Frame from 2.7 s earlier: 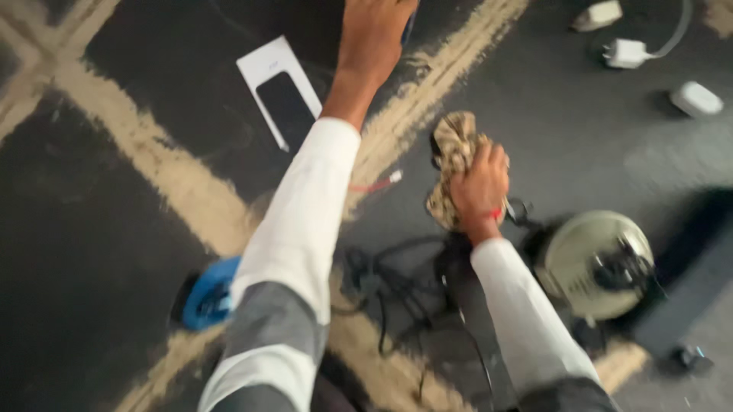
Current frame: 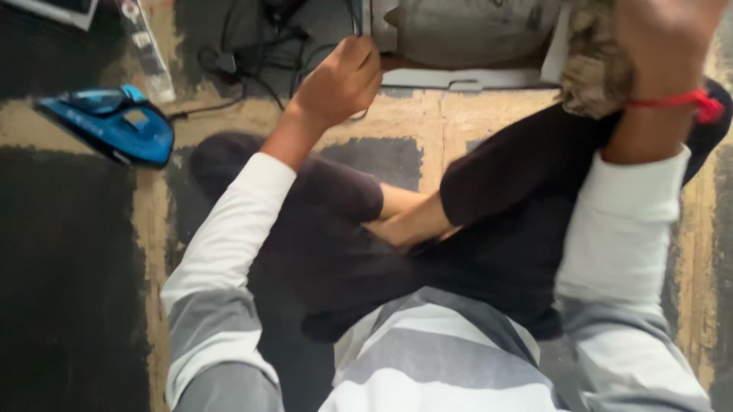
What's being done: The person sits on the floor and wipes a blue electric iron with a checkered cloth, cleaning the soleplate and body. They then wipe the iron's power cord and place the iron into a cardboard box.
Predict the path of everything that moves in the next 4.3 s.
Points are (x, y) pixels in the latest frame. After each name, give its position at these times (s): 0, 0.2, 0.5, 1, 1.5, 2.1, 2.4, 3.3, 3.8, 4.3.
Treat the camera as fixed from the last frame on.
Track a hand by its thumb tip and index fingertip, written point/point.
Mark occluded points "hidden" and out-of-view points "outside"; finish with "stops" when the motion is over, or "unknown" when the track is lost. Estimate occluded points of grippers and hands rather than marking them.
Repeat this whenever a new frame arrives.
checkered cloth: hidden (597, 42) (586, 38) (609, 12) (361, 64) (335, 94) (340, 114) (348, 113) stops
cardboard box: (470, 40) (491, 25) (496, 24) outside stops
black power cord: (252, 63) (252, 63) (252, 63) (252, 63) (252, 63) (259, 62) (274, 66) (243, 66) (248, 61) (269, 67)
left hand: (369, 79)/(367, 68) (400, 62)/(398, 54) (421, 62)/(419, 59) (373, 49)/(363, 15) (322, 78)/(315, 71) (264, 74)/(241, 64) (246, 45)/(210, 63) (229, 67)/(220, 52) (270, 77)/(264, 33) (264, 69)/(255, 56)

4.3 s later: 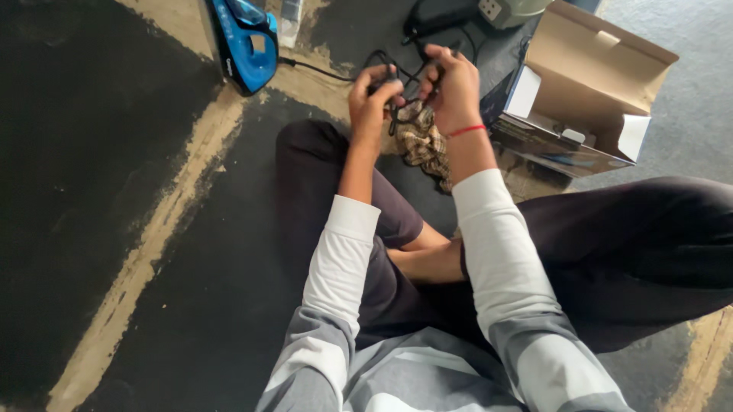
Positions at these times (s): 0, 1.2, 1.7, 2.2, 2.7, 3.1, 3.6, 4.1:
black power cord: (401, 82) (414, 75) (385, 71) (335, 80) (354, 96) (376, 99) (354, 76) (385, 70)
left hand: (396, 82)/(393, 69) (425, 77)/(426, 74) (398, 70)/(394, 48) (331, 59)/(330, 63) (355, 61)/(349, 75) (391, 97)/(376, 94) (334, 53)/(347, 66) (364, 57)/(382, 68)
right hand: (445, 49)/(426, 51) (421, 106)/(423, 91) (414, 105)/(409, 96) (405, 107)/(404, 93) (391, 125)/(400, 110) (412, 102)/(419, 88) (399, 126)/(404, 78) (402, 92)/(404, 71)

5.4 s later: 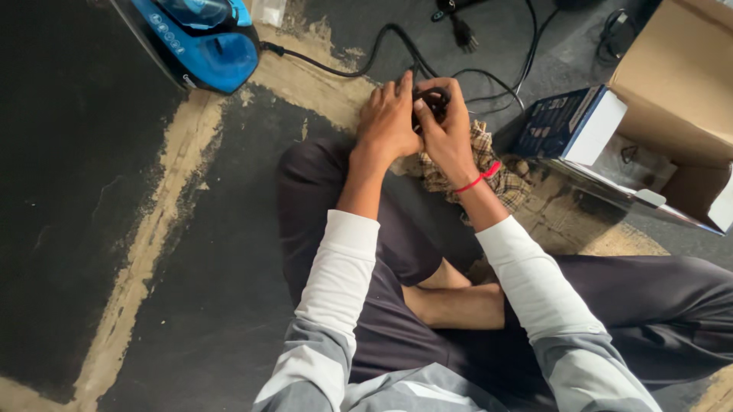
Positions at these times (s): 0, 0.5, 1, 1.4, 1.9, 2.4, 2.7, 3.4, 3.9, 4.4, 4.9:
black power cord: (424, 97) (423, 95) (412, 86) (418, 86) (358, 68) (286, 103) (285, 114) (310, 89) (316, 92) (309, 96) (317, 98)
left hand: (416, 127)/(406, 70) (407, 117)/(401, 96) (417, 108)/(411, 88) (430, 100)/(425, 63) (389, 68)/(366, 44) (274, 82)/(270, 71) (264, 92)/(265, 81) (294, 69)/(299, 68) (320, 72)/(316, 66) (328, 79)/(326, 78) (332, 76)/(324, 81)
right hand: (416, 101)/(423, 87) (453, 81)/(458, 66) (454, 93)/(444, 59) (444, 79)/(440, 63) (413, 100)/(420, 68) (409, 80)/(408, 67) (344, 92)/(342, 93) (383, 94)/(373, 87) (371, 98)/(368, 98) (314, 96)/(294, 39) (252, 64)/(240, 20)

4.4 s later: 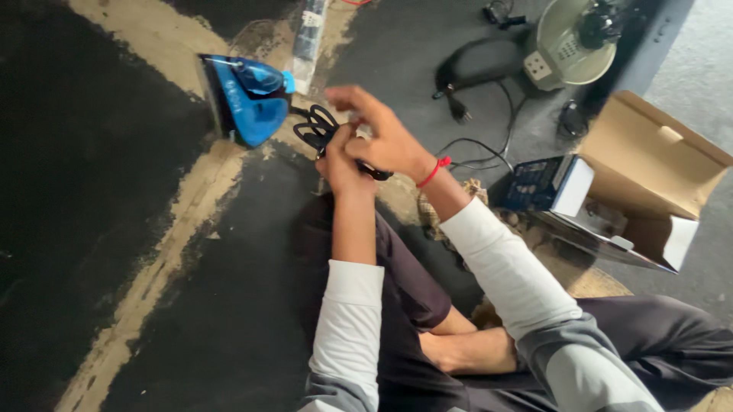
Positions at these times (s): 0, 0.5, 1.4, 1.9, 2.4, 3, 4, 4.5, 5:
blue electric iron: (249, 97) (251, 88) (548, 83) outside outside (725, 192) (702, 176) (691, 192) (655, 196)
black power cord: (330, 137) (337, 141) (441, 131) (635, 218) (606, 248) (588, 242) (590, 233) (579, 215) (571, 210)
left hand: (350, 123)/(348, 123) (354, 121)/(346, 125) (473, 160)/(455, 136) (619, 237)/(631, 208) (573, 245)/(589, 229) (556, 241)/(580, 211) (561, 241)/(573, 201) (560, 224)/(569, 187) (553, 220)/(562, 194)
right hand: (348, 141)/(333, 87) (281, 105)/(275, 64) (556, 87)/(595, 81) outside (690, 215)/outside (682, 209)/(725, 189) (651, 201)/(672, 170) (656, 213)/(676, 187) (615, 208)/(634, 188)

